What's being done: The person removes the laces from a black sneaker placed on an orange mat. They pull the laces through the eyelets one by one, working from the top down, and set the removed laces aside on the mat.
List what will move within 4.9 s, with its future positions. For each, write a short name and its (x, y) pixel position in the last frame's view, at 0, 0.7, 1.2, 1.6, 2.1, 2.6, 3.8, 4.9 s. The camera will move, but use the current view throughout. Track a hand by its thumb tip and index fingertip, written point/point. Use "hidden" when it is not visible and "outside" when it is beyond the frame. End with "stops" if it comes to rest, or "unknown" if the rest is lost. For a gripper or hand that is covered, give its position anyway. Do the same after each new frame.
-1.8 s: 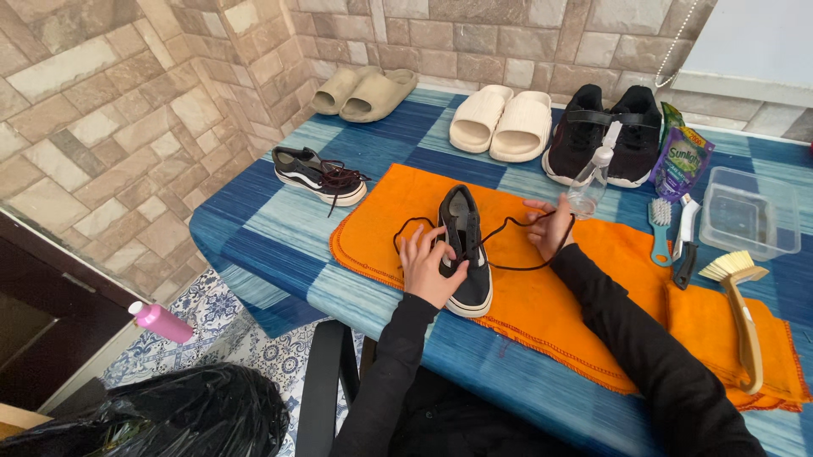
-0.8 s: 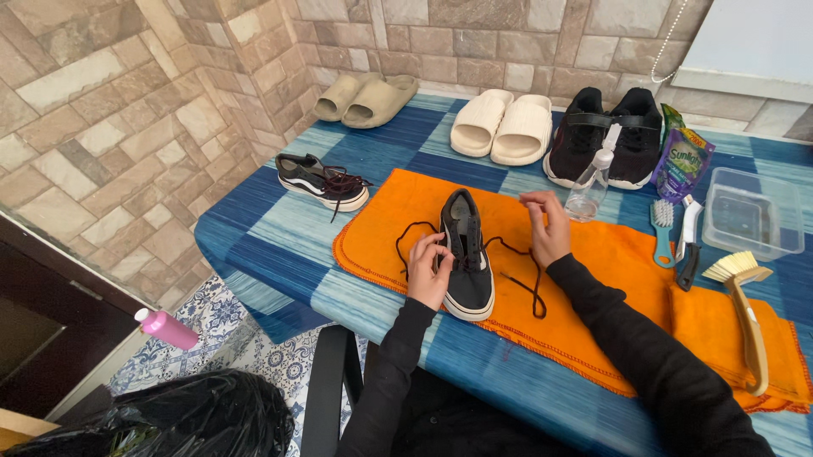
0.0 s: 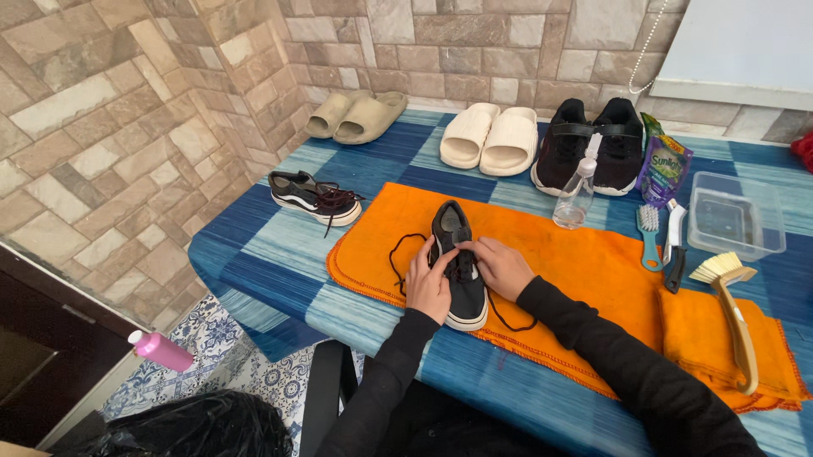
dark shoelace: (466, 268) (466, 268) (461, 267) (459, 266) (460, 267) (459, 267) (455, 264) (449, 263)
left hand: (439, 276)/(457, 251) (453, 267)/(452, 243) (454, 269)/(451, 272) (449, 272)/(446, 275) (457, 270)/(452, 268) (451, 266)/(445, 271) (438, 257)/(437, 262) (424, 255)/(421, 259)
right hand: (481, 258)/(460, 246) (486, 254)/(467, 234) (473, 254)/(455, 244) (470, 253)/(456, 244) (472, 259)/(451, 247) (467, 260)/(459, 254) (485, 237)/(475, 253) (484, 236)/(474, 252)

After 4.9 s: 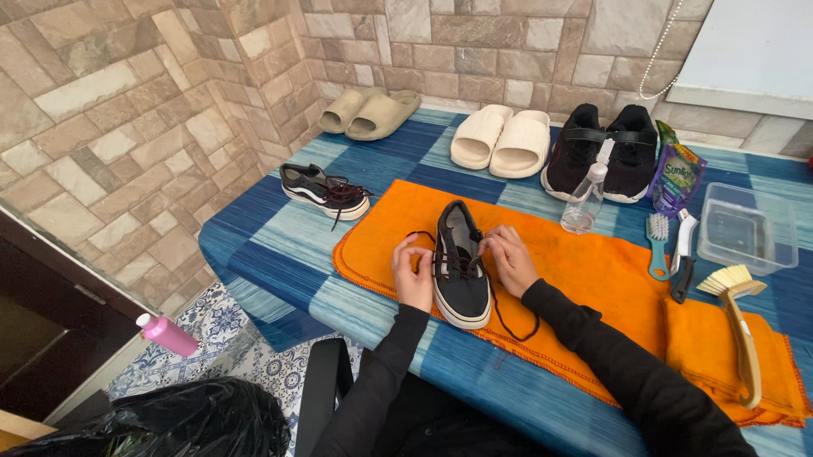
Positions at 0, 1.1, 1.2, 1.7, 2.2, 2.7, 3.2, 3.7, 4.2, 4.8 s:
dark shoelace: (457, 261) (435, 263) (436, 264) (451, 267) (448, 269) (432, 263) (452, 266) (441, 268) (453, 267) (459, 270)
left hand: (432, 253)/(430, 257) (379, 251)/(380, 254) (384, 251)/(375, 250) (453, 265)/(446, 267) (452, 272)/(446, 271) (406, 247)/(407, 250) (455, 264)/(450, 250) (438, 256)/(436, 260) (436, 263)/(440, 257) (435, 257)/(433, 246)
right hand: (494, 237)/(482, 252) (490, 238)/(480, 253) (490, 239)/(480, 254) (488, 241)/(477, 254) (485, 243)/(475, 255) (486, 243)/(474, 254) (486, 244)/(475, 255) (486, 243)/(474, 254) (474, 254)/(471, 254) (465, 270)/(468, 267)

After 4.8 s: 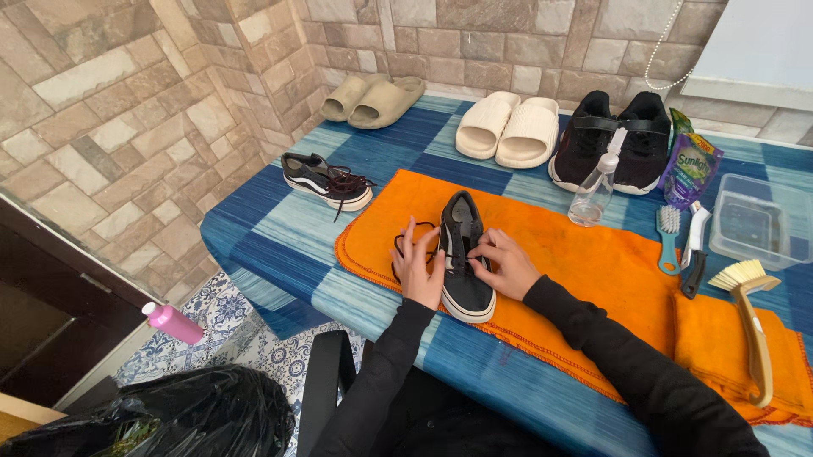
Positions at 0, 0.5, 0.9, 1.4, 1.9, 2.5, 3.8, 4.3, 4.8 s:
dark shoelace: (464, 261) (465, 262) (464, 259) (464, 257) (463, 258) (478, 253) (462, 258) (477, 253) (463, 257)
left hand: (440, 248)/(437, 237) (449, 268)/(457, 252) stops
right hand: (470, 262)/(473, 259) (477, 261)/(481, 256) (465, 260)/(481, 260) (480, 249)/(472, 243) (465, 259)/(467, 251) (509, 223)/(508, 225) (465, 259)/(459, 248) (502, 224)/(502, 225) (468, 257)/(459, 249)

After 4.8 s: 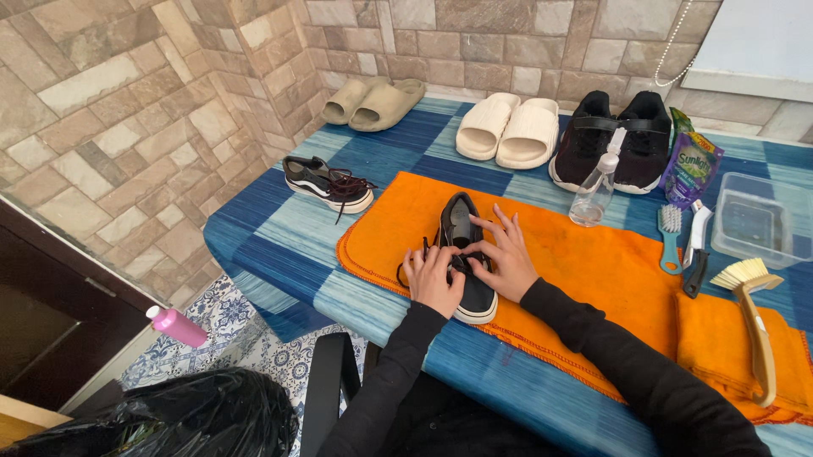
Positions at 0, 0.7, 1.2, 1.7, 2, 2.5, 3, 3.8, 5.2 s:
dark shoelace: (465, 259) (482, 252) (467, 259) (484, 250) (486, 249) (467, 261) stops
right hand: (470, 259)/(461, 251) (507, 223)/(506, 224) (468, 259)/(464, 249) (493, 235)/(491, 237) (508, 224)/(508, 225) (469, 266)/(469, 262) (485, 243)/(482, 245) (468, 251)/(480, 219) (493, 243)/(486, 250)

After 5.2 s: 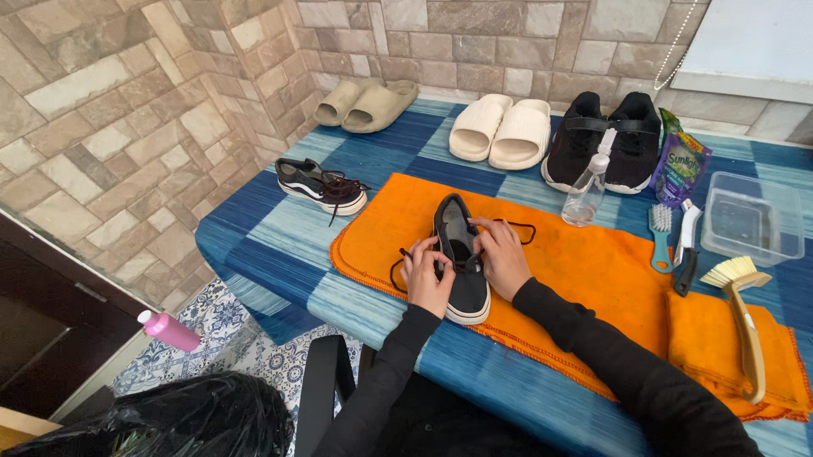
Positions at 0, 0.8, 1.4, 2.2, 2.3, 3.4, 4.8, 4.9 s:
dark shoelace: (459, 264) (456, 263) (460, 262) (456, 262) (446, 260) (427, 259) (411, 259) (411, 260)
left hand: (450, 266)/(444, 268) (449, 260)/(445, 264) (460, 262)/(456, 260) (456, 261)/(451, 262) (445, 255)/(440, 258) (435, 251)/(433, 254) (463, 264)/(460, 250) (466, 268)/(463, 260)

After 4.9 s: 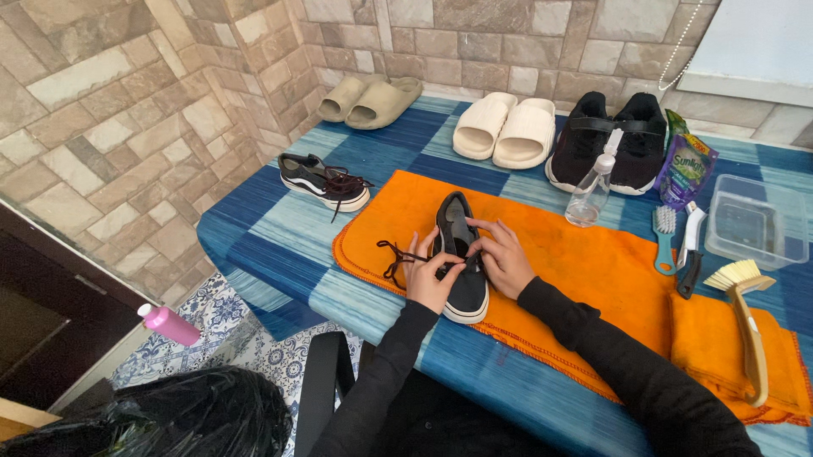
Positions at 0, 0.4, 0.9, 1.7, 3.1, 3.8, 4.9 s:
left hand: (466, 267)/(464, 259) (407, 243)/(411, 247) (458, 259)/(452, 261) (461, 262)/(452, 261) (412, 259)/(408, 249) (438, 259)/(442, 238) (460, 270)/(443, 238)
right hand: (487, 252)/(469, 256) (486, 249)/(471, 256) (486, 248)/(470, 256) (484, 249)/(468, 255) (463, 266)/(463, 261) stops

